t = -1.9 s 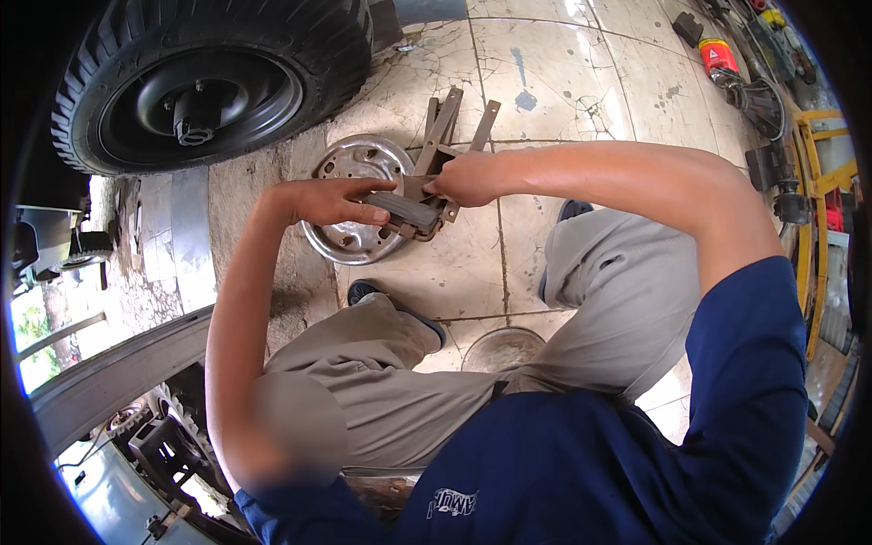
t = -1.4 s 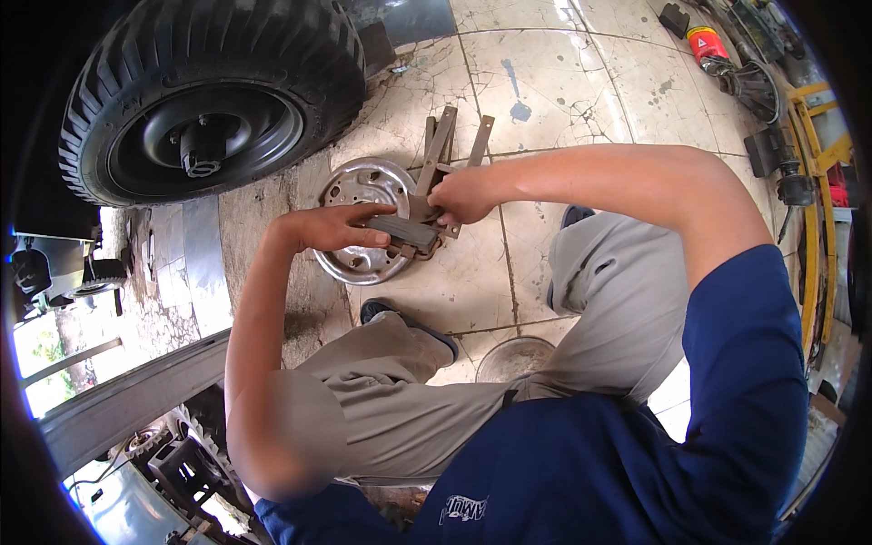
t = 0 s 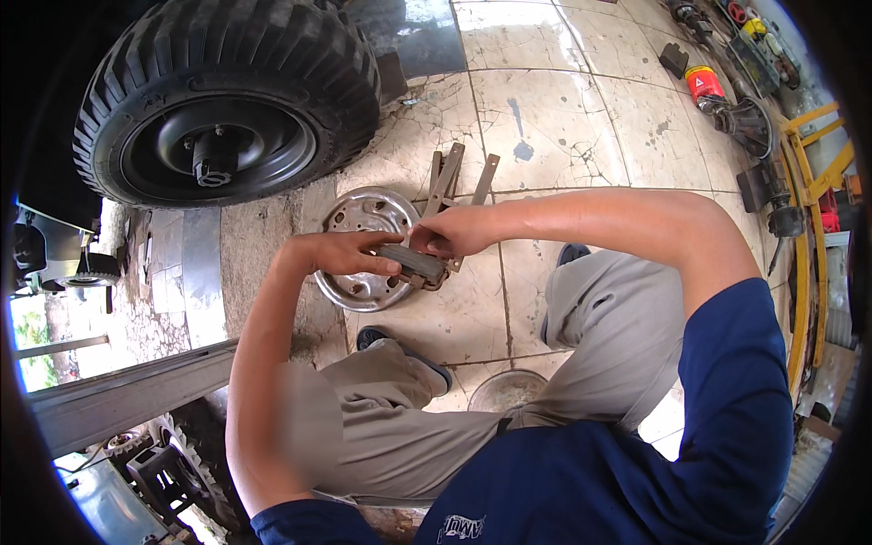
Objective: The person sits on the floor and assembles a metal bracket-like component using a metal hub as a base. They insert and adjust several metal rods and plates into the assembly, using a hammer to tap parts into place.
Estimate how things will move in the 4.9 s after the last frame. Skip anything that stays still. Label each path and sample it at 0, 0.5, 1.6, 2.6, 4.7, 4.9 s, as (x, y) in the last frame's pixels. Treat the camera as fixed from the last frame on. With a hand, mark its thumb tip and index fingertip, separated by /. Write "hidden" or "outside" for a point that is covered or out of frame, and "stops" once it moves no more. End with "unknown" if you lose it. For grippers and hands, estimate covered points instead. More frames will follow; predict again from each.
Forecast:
right hand: (434, 251)/(415, 246) (446, 248)/(419, 245) (442, 259)/(422, 263) (470, 243)/(460, 246) (445, 246)/(428, 253) (451, 243)/(426, 247)

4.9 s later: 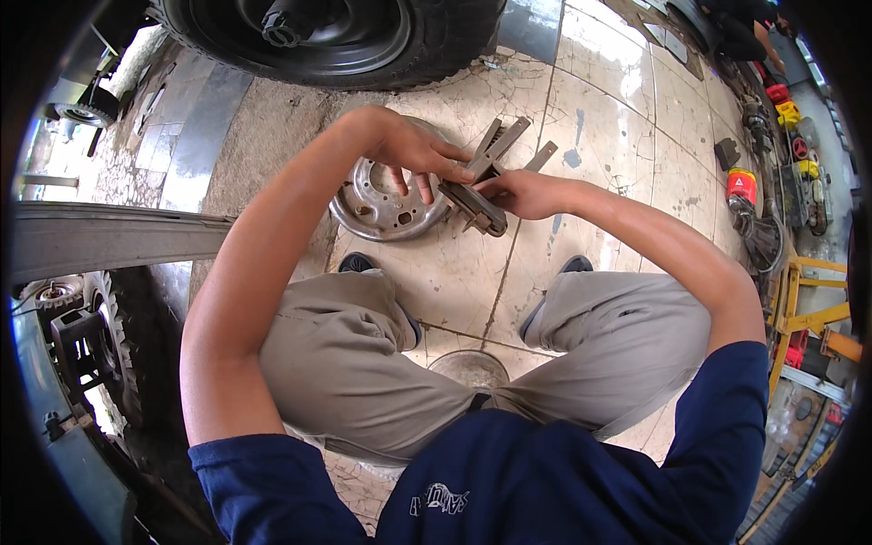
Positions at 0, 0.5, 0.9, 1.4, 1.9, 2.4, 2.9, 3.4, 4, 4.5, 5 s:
rusty metal bracket assembly with two long arms: (482, 196) (486, 197) (482, 196) (463, 202) (453, 207) (451, 204) (454, 203) (457, 204) (455, 198) (457, 194) (475, 187)
piece of reddish-brown sandpaper: (488, 191) hidden hidden hidden (462, 192) hidden hidden hidden (481, 191) (486, 175) (513, 192)
left hand: (476, 186)/(462, 159) (457, 193)/(459, 173) (454, 192)/(455, 175) (437, 195)/(436, 161) (434, 197)/(431, 167) (430, 198)/(438, 165) (436, 198)/(444, 167) (438, 196)/(465, 168) (432, 174)/(448, 147) (426, 172)/(415, 166) (436, 166)/(424, 169)
right hand: (494, 204)/(466, 197) (504, 181)/(478, 177) (497, 194)/(465, 189) (482, 212)/(458, 206) (483, 205)/(469, 199) (480, 211)/(461, 210) (482, 209)/(457, 210) (480, 208)/(461, 209) (484, 200)/(460, 199) (492, 160)/(476, 153) (532, 184)/(524, 179)

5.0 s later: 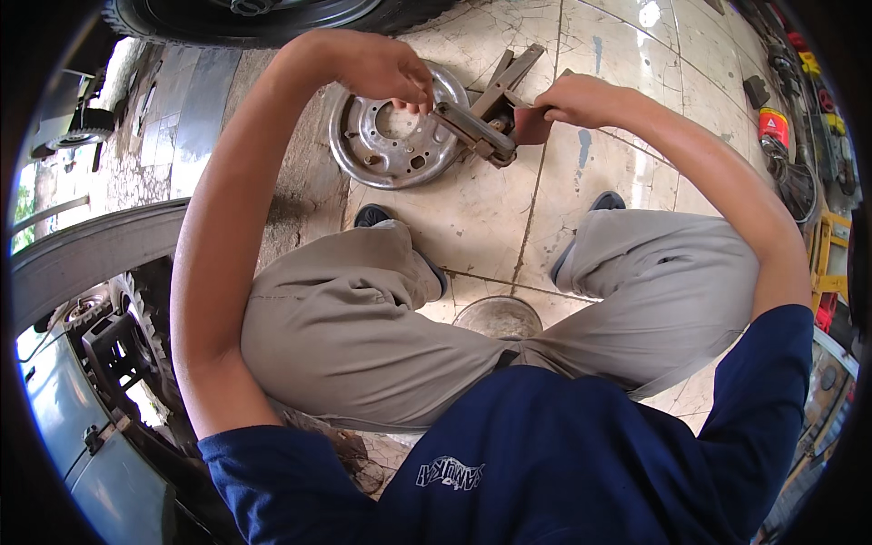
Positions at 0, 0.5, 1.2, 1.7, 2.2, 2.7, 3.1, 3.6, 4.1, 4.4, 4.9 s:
rusty metal bracket assembly with two long arms: (488, 123) (484, 123) (487, 130) (485, 133) (516, 142) (497, 147) (487, 137) (500, 135) (495, 136) (494, 137) (506, 134)
piece of reddish-brown sandpaper: (530, 125) (520, 104) (519, 100) hidden hidden hidden hidden hidden hidden hidden hidden
left hand: (433, 102)/(423, 108) (439, 109)/(418, 100) (437, 61)/(439, 52) (490, 146)/(478, 110) (474, 184)/(496, 142) (460, 178)/(488, 135) (451, 165)/(482, 114) (465, 168)/(463, 150) (458, 168)/(453, 152) (457, 167)/(457, 152) (468, 168)/(470, 146)
right hand: (551, 116)/(542, 110) (552, 104)/(538, 102) (534, 103)/(523, 104) (494, 131)/(482, 133) (505, 141)/(492, 138) (491, 144)/(472, 143) (492, 149)/(469, 144) (514, 144)/(490, 143) (508, 142)/(484, 143) (511, 141)/(485, 144) (498, 147)/(479, 143)

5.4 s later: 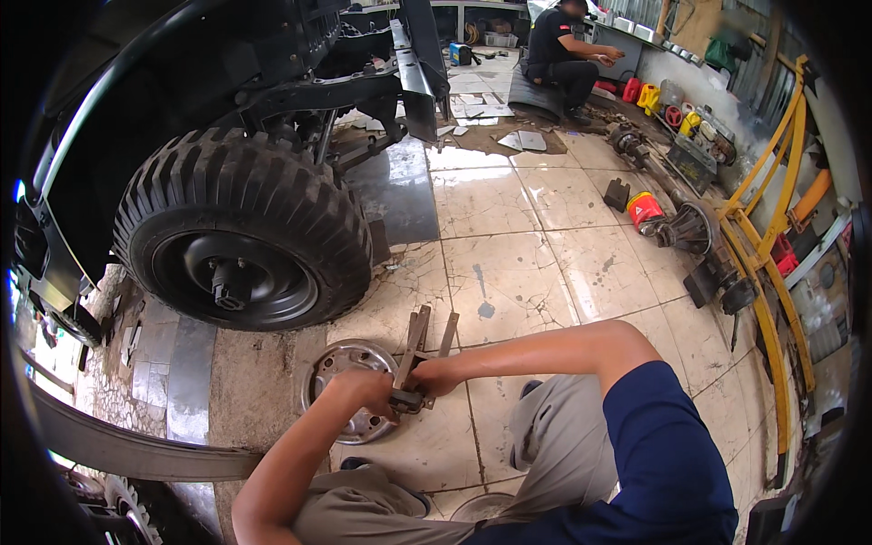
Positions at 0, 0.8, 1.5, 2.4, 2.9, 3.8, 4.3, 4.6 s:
left hand: (387, 427)/(385, 394) (386, 417)/(379, 402) (392, 420)/(378, 404) (386, 418)/(406, 401) (382, 430)/(399, 405) (379, 429)/(392, 391) stops

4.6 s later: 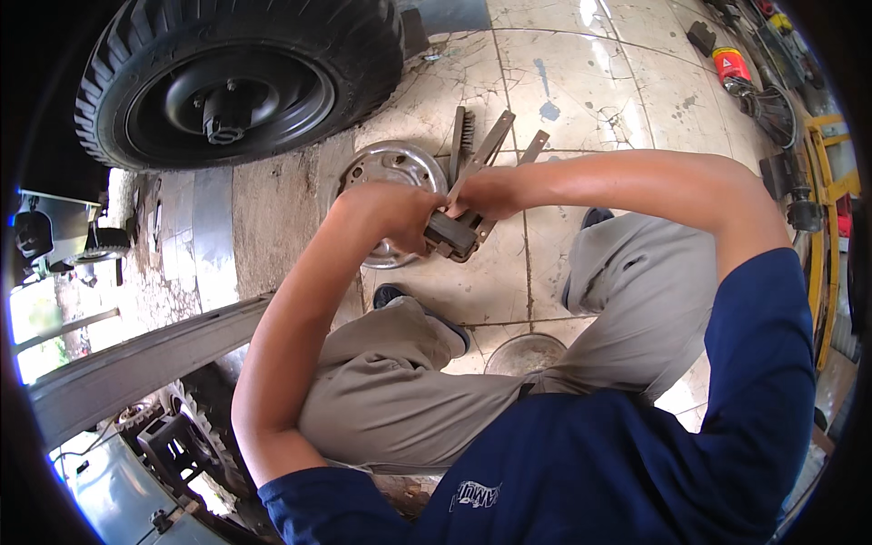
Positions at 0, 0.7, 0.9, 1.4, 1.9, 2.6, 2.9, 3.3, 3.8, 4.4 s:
left hand: (418, 258)/(437, 208) (426, 271)/(450, 198) (447, 274)/(452, 216) (430, 268)/(442, 226) (428, 263)/(450, 215) (426, 261)/(450, 216) (430, 262)/(451, 217) (421, 266)/(450, 220) (431, 262)/(457, 220) (438, 263)/(465, 224)
right hand: (472, 214)/(451, 221) (493, 184)/(464, 194) (477, 219)/(462, 227) (478, 215)/(458, 224) (487, 217)/(465, 222) (487, 205)/(471, 214) (485, 205)/(468, 215) (475, 209)/(466, 215) (481, 214)/(463, 218) (481, 221)/(468, 222)

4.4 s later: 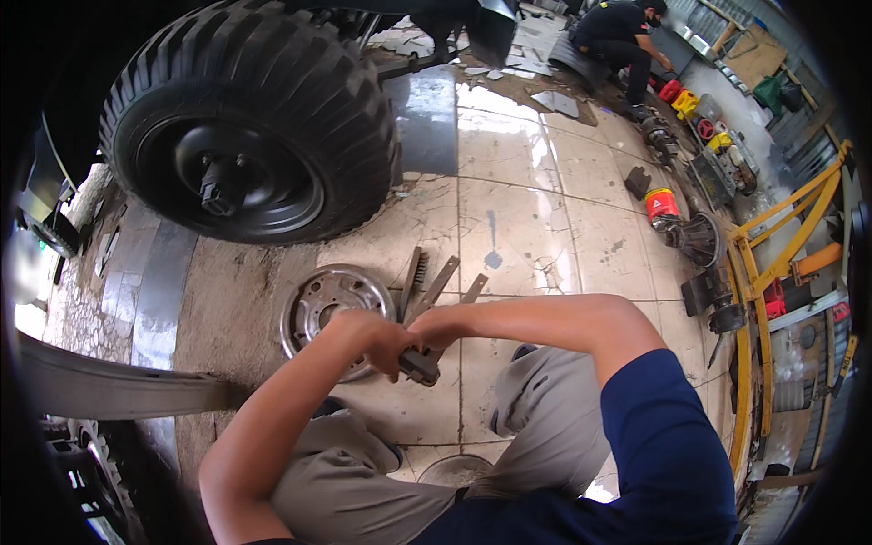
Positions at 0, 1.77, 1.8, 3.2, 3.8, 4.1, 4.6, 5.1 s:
left hand: (391, 382)/(416, 352) (391, 384)/(392, 353) (392, 384)/(393, 353) (388, 381)/(397, 347) (388, 381)/(401, 332) (386, 383)/(409, 321) (386, 384)/(403, 340) (382, 383)/(405, 338)
right hand: (426, 352)/(414, 351) (433, 348)/(404, 356) (431, 347)/(403, 356) (429, 358)/(402, 348) (439, 296)/(422, 286) (453, 305)/(425, 298) (426, 345)/(407, 350) (430, 339)/(415, 344)

